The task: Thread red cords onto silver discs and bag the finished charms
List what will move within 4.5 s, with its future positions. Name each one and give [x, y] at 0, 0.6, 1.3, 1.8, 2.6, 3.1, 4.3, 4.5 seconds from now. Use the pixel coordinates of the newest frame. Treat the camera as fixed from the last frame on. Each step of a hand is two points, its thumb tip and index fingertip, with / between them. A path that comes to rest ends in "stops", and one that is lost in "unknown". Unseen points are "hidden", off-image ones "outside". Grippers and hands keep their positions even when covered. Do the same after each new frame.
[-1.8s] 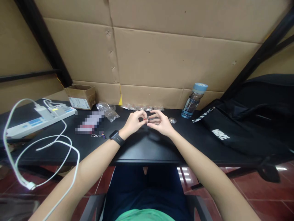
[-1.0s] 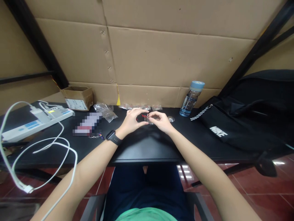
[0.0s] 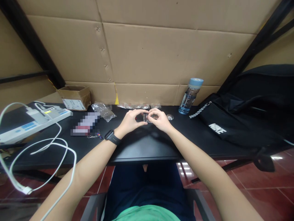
left hand: [149, 123]/[148, 113] [147, 121]/[142, 111] [139, 122]/[141, 123] [137, 123]/[139, 126] [144, 117]/[142, 117] [146, 119]/[145, 119] [146, 119]/[147, 118] [146, 118]/[147, 118]
right hand: [147, 118]/[148, 118] [145, 123]/[142, 114] [147, 124]/[144, 115] [146, 123]/[145, 112] [148, 123]/[147, 112] [147, 123]/[148, 112] [146, 124]/[146, 114] [146, 124]/[146, 114]

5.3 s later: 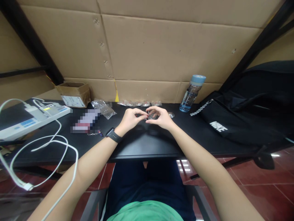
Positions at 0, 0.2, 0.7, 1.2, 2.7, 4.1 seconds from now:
silver disc: [149, 115] [149, 115] [148, 115] [147, 116] [147, 115] [163, 111]
red cord: [148, 115] [148, 116] [147, 116] hidden [144, 116] [166, 108]
left hand: [147, 117]/[147, 116] [147, 116]/[148, 115] [148, 117]/[147, 116] [147, 118]/[146, 117] [148, 120]/[149, 111] [147, 125]/[148, 120]
right hand: [146, 122]/[147, 111] [146, 122]/[147, 111] [146, 123]/[146, 112] [145, 123]/[145, 113] [149, 117]/[148, 116] [168, 109]/[167, 108]

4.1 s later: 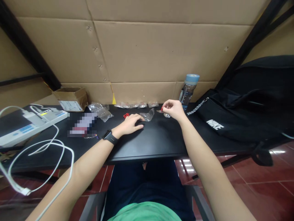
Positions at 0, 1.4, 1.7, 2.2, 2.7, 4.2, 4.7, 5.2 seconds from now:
silver disc: [159, 112] [150, 124] stops
silver disc: [167, 115] [167, 115] [167, 115] [164, 109] [149, 112] [143, 115] stops
red cord: [162, 109] [151, 121] [151, 121] [151, 121] [151, 121] hidden hidden hidden
red cord: hidden [130, 118] [132, 118] [134, 117] [141, 114] stops
left hand: [143, 126]/[145, 121] [126, 120]/[129, 116] [132, 119]/[131, 118] [133, 116]/[132, 118] [141, 115]/[141, 115] stops
right hand: [163, 109]/[163, 108] [167, 118]/[165, 112] [169, 118]/[167, 113] [165, 114]/[163, 108] [151, 120]/[148, 110] [144, 122]/[143, 112] stops

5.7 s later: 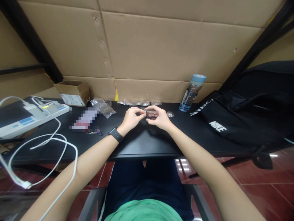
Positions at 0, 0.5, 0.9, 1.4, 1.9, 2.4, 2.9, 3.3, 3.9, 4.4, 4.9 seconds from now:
silver disc: [155, 122] [155, 122] [155, 122] [155, 122] [155, 122] [155, 122] [154, 122] [154, 122] [152, 119] [152, 113] [152, 110]
silver disc: [147, 114] [147, 113] [146, 112] [147, 113] [144, 115] [148, 123] [146, 123] [146, 124] [146, 120] [144, 113] [144, 110]
red cord: hidden hidden hidden hidden hidden hidden hidden [154, 119] [152, 115] [154, 114] [154, 111]
red cord: [145, 113] [145, 113] [144, 112] [144, 113] [149, 114] [149, 120] [145, 120] [145, 120] [145, 116] [141, 114] [142, 111]
left hand: [145, 114]/[146, 114] [147, 113]/[144, 109] [147, 117]/[144, 107] [148, 120]/[148, 110] [145, 120]/[147, 114] [148, 120]/[148, 120] [145, 121]/[145, 121] [145, 120]/[145, 121] [145, 115]/[144, 117] [142, 110]/[141, 111] [141, 109]/[141, 111]
right hand: [147, 120]/[146, 110] [149, 119]/[147, 109] [150, 116]/[148, 112] [148, 114]/[148, 115] [151, 114]/[151, 115] [150, 119]/[150, 119] [154, 120]/[150, 117] [154, 119]/[152, 120] [154, 114]/[152, 115] [154, 112]/[154, 113] [154, 109]/[155, 110]

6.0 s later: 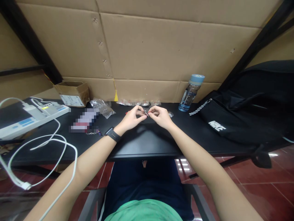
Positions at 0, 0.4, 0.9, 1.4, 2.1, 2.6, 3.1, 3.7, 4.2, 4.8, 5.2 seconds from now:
silver disc: [147, 114] [146, 113] [146, 114] [146, 116] [146, 115] [147, 118] [149, 119] [151, 115] [162, 108] [158, 117] [155, 118]
silver disc: [145, 112] [144, 112] [145, 113] [144, 114] [145, 115] [147, 118] [149, 119] [151, 115] [161, 108] [157, 117] [154, 118]
red cord: [150, 113] [148, 113] [149, 116] [149, 117] [148, 117] [150, 118] [151, 119] [155, 116] [165, 109] [161, 114] [158, 117]
red cord: hidden hidden [144, 116] [144, 117] [145, 118] [146, 120] [145, 122] [149, 118] [164, 110] [160, 115] [156, 117]
small clear plastic bag: [147, 111] [147, 111] [147, 111] [147, 111] [147, 111] [147, 111] [147, 111] [147, 111] [148, 111] [150, 117] [150, 118]
left hand: [147, 117]/[143, 113] [146, 115]/[143, 111] [145, 117]/[144, 110] [146, 120]/[143, 109] [147, 120]/[144, 110] [145, 121]/[143, 110] [140, 118]/[140, 108] [140, 118]/[142, 113] [150, 122]/[152, 116] [149, 127]/[152, 123] [147, 127]/[150, 124]
right hand: [149, 114]/[149, 113] [147, 117]/[146, 113] [147, 122]/[146, 112] [146, 122]/[143, 113] [146, 121]/[144, 114] [147, 123]/[144, 116] [148, 125]/[145, 117] [151, 121]/[148, 112] [160, 113]/[160, 109] [158, 119]/[157, 116] [156, 122]/[155, 118]

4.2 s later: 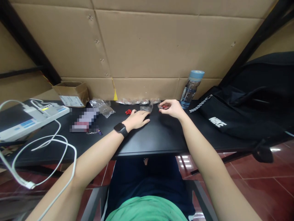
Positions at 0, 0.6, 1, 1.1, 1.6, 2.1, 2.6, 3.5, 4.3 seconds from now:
silver disc: [161, 106] [157, 114] [154, 116] [154, 116] [154, 116] [152, 117] [150, 116] [147, 114] [144, 113]
silver disc: [161, 106] [157, 114] [154, 116] [154, 116] [153, 116] [151, 117] [149, 116] [147, 114] [144, 113]
red cord: [165, 107] [161, 112] [158, 115] [158, 114] [157, 115] [153, 116] [152, 115] hidden hidden
red cord: [163, 107] [159, 113] [156, 115] [156, 115] [155, 115] [152, 117] [151, 116] hidden hidden
small clear plastic bag: [147, 109] [148, 115] [149, 116] [149, 116] [147, 115] [146, 114] stops
left hand: [150, 120]/[152, 114] [149, 125]/[151, 121] [147, 125]/[150, 122] [147, 126]/[150, 122] [146, 125]/[149, 122] [146, 125]/[148, 121] [144, 125]/[146, 120] [144, 126]/[149, 117] [142, 124]/[147, 121]
right hand: [159, 111]/[160, 107] [157, 117]/[157, 114] [156, 120]/[155, 116] [155, 120]/[154, 116] [156, 119]/[153, 115] [153, 121]/[151, 115] [153, 119]/[152, 115] [148, 116]/[151, 111] [147, 116]/[148, 112]

